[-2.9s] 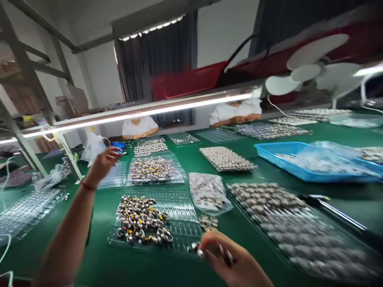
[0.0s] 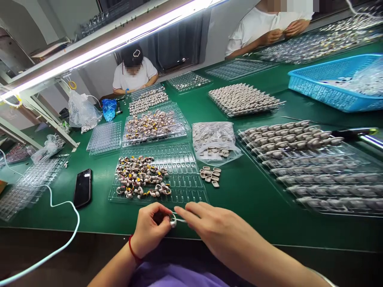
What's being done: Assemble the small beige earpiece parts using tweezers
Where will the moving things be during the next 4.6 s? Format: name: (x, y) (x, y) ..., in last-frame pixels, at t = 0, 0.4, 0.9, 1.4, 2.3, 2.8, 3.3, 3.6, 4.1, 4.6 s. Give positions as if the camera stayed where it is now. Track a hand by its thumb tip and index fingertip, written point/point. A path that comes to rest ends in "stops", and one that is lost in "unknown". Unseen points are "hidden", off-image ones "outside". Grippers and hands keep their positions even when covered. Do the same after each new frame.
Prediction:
metal tweezers: (183, 221) (198, 239) (211, 247) (220, 261) (227, 259) (192, 221) (188, 226) (182, 224) (182, 224) (215, 195)
beige earpiece: (173, 222) (182, 237) (190, 240) (191, 244) (191, 244) (173, 223) (174, 225) (173, 223) (172, 221) (168, 216)
left hand: (171, 218)/(173, 217) (188, 232)/(174, 222) (183, 231)/(177, 231) (191, 248)/(180, 236) (192, 244)/(181, 231) (177, 226)/(173, 222) (177, 227)/(173, 225) (176, 226)/(173, 224) (177, 224)/(170, 219) (172, 219)/(167, 214)
right hand: (193, 220)/(179, 219) (187, 232)/(180, 239) (200, 235)/(191, 245) (202, 240)/(191, 245) (203, 243)/(193, 235) (198, 227)/(184, 215) (199, 231)/(184, 223) (200, 234)/(182, 223) (199, 235)/(182, 224) (213, 200)/(202, 191)

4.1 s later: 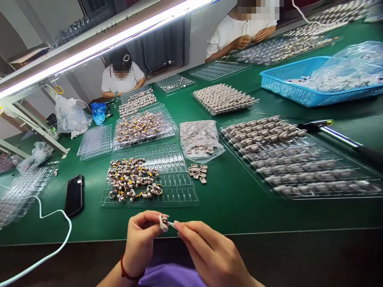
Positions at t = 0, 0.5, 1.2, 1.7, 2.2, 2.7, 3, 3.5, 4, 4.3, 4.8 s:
metal tweezers: (173, 225) (203, 193) (211, 220) (202, 230) (206, 228) (204, 228) (203, 228) (204, 227) (210, 231) (208, 229) (202, 227)
beige earpiece: (163, 223) (159, 218) (166, 220) (171, 226) (176, 224) (177, 222) (177, 223) (177, 224) (180, 231) (179, 229) (185, 228)
small beige earpiece cover: hidden hidden (182, 206) (175, 225) (177, 224) hidden hidden hidden hidden hidden hidden
left hand: (168, 226)/(161, 221) (163, 221)/(158, 217) (171, 223)/(165, 218) (174, 228)/(168, 222) (174, 228)/(175, 222) (176, 229)/(172, 222) (177, 231)/(172, 223) (177, 232)/(172, 226) (181, 236)/(173, 232) (180, 233)/(176, 233) (175, 228)/(176, 222)
right hand: (188, 234)/(173, 226) (201, 199)/(190, 190) (191, 213)/(179, 210) (179, 227)/(172, 223) (179, 225)/(175, 225) (177, 225)/(174, 225) (177, 226)/(174, 227) (176, 228)/(173, 229) (177, 233)/(180, 243) (176, 234)/(185, 246) (179, 225)/(178, 236)

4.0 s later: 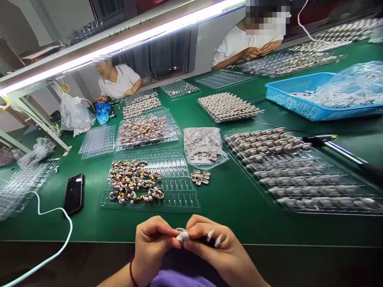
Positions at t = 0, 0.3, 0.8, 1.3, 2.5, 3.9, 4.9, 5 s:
metal tweezers: (214, 238) (211, 236) (206, 233) (224, 213) (184, 199) (190, 206) (205, 189) (199, 193)
beige earpiece: (183, 236) (182, 234) (188, 233) (202, 207) hidden hidden (194, 188) (188, 190)
pile of beige and yellow earpieces: (133, 182) (133, 182) (133, 182) (133, 182) (134, 185) (137, 189) (144, 191) (145, 193)
left hand: (183, 242)/(176, 237) (183, 238)/(179, 238) (178, 232)/(179, 227) (173, 214)/(174, 204) (141, 164)/(140, 160) (131, 168)/(128, 165) (157, 173)/(162, 173) (156, 176)/(162, 176)
right hand: (181, 238)/(182, 249) (179, 239)/(187, 252) (182, 229)/(180, 241) (214, 203)/(203, 201) (184, 200)/(174, 196) (189, 205)/(180, 204) (201, 189)/(192, 188) (195, 192)/(188, 191)

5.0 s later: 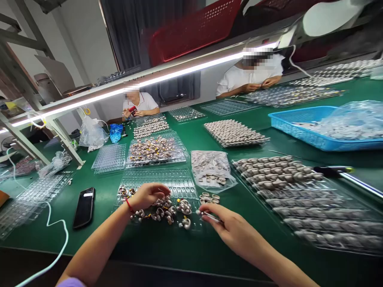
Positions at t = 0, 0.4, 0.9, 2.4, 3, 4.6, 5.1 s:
metal tweezers: (211, 217) (206, 224) (204, 225) (229, 249) (237, 263) hidden hidden
beige earpiece: (199, 212) (193, 218) (191, 219) hidden hidden hidden hidden
beige earpiece with yellow tab: hidden hidden (130, 192) (195, 241) (194, 242) hidden hidden
left hand: (166, 195)/(172, 194) (132, 193)/(131, 185) (135, 189)/(133, 189) (184, 239)/(192, 236) (193, 245)/(195, 239) unknown
right hand: (206, 215)/(199, 213) (200, 221)/(194, 220) (199, 222)/(192, 220) (199, 240)/(191, 235) (200, 246)/(200, 247) unknown

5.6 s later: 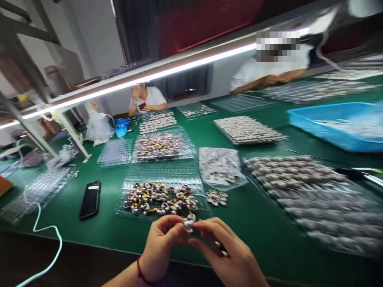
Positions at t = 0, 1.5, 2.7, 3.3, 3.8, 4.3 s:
metal tweezers: (221, 249) hidden (217, 228) (215, 229) (212, 229) (216, 229)
beige earpiece with yellow tab: (188, 226) (195, 236) (202, 240) (199, 239) (197, 242) (196, 238)
left hand: (185, 224)/(186, 222) (190, 238)/(198, 234) (197, 241)/(204, 236) (189, 238)/(202, 239) (193, 243)/(202, 239) (190, 236)/(197, 234)

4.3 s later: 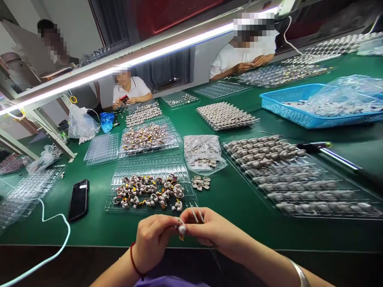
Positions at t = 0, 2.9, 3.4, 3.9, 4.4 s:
metal tweezers: (198, 217) hidden hidden (187, 219) (188, 216)
beige earpiece with yellow tab: (181, 229) hidden hidden (174, 230) (173, 224)

